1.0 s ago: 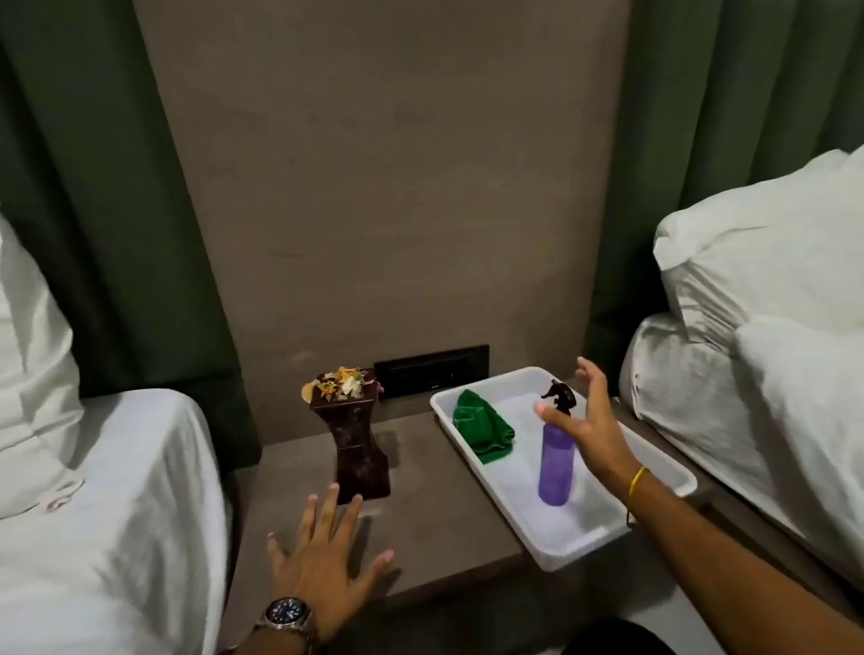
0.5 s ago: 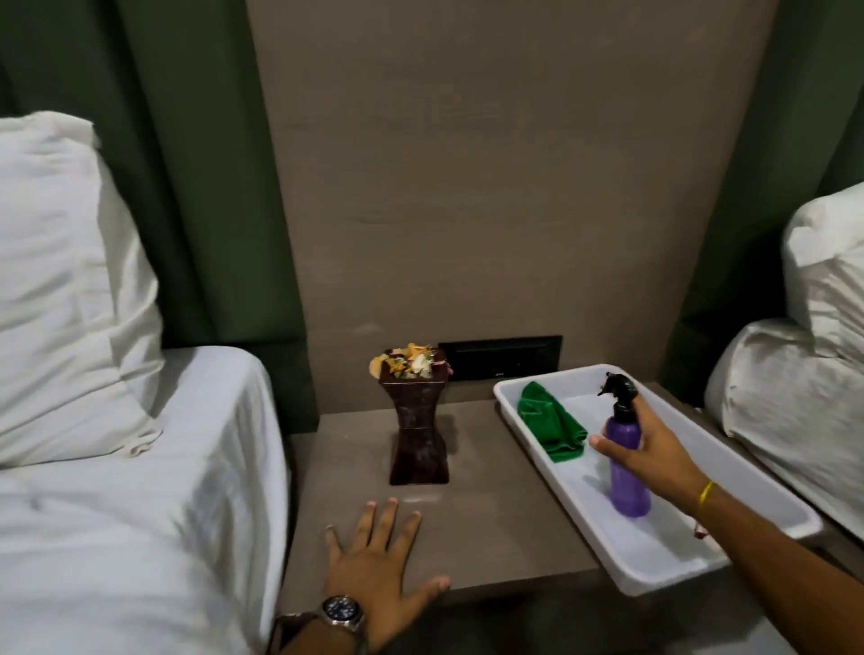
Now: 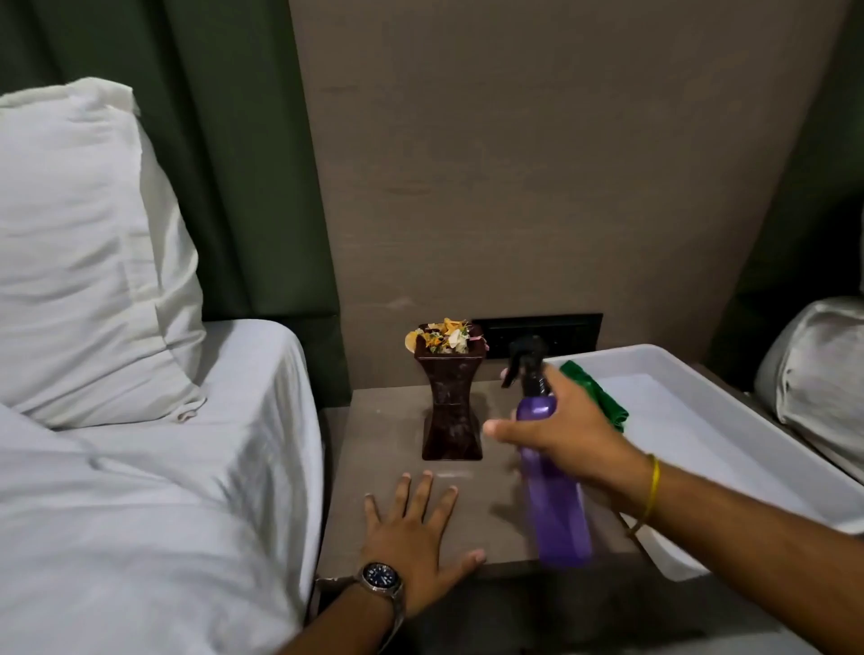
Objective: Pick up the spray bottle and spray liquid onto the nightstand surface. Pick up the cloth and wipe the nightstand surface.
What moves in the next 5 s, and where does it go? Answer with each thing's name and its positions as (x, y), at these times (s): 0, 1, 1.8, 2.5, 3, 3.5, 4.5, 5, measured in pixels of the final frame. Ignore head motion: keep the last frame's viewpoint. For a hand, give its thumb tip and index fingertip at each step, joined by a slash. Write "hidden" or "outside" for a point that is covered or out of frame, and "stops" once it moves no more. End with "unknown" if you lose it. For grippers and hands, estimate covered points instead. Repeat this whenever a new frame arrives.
purple spray bottle: (547, 466) (519, 497) (551, 522) (581, 453) (699, 439) (691, 439) stops
green cloth: (597, 394) (597, 394) (597, 394) (597, 394) (597, 394) (597, 394) (523, 340) (444, 406)
left hand: (480, 550)/(450, 481) (481, 552)/(453, 483) (478, 551)/(452, 483) (484, 526)/(452, 478) (466, 361)/(459, 301) (470, 361)/(460, 309) (458, 331)/(465, 324) (451, 327)/(464, 321)
right hand: (488, 434)/(506, 383) (466, 462)/(484, 422) (495, 488)/(515, 460) (536, 411)/(557, 379) (668, 401)/(700, 407) (636, 350)/(657, 324) (533, 356)/(529, 334) (441, 420)/(434, 406)

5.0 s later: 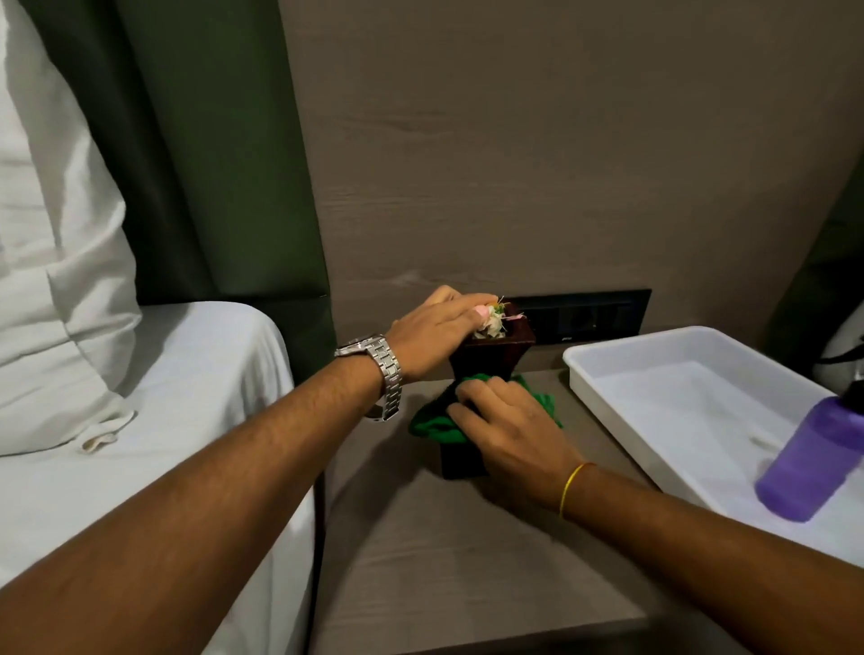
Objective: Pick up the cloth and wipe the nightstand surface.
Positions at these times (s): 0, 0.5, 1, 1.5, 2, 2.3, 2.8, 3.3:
green cloth: (473, 412) (473, 496) (491, 383) (497, 496) (465, 392) (467, 484) (544, 532) (631, 378)
left hand: (484, 307)/(495, 300) (485, 310)/(495, 301) (483, 314)/(495, 304) (491, 318)/(499, 302) (483, 315)/(493, 304) (487, 317)/(501, 301) (490, 315)/(501, 303) (487, 312)/(488, 282)
right hand: (469, 430)/(458, 411) (498, 494)/(478, 501) (521, 390)/(502, 359) (538, 487)/(511, 482) (475, 387)/(463, 368) (471, 490)/(450, 466) (532, 510)/(498, 503) (620, 389)/(626, 361)

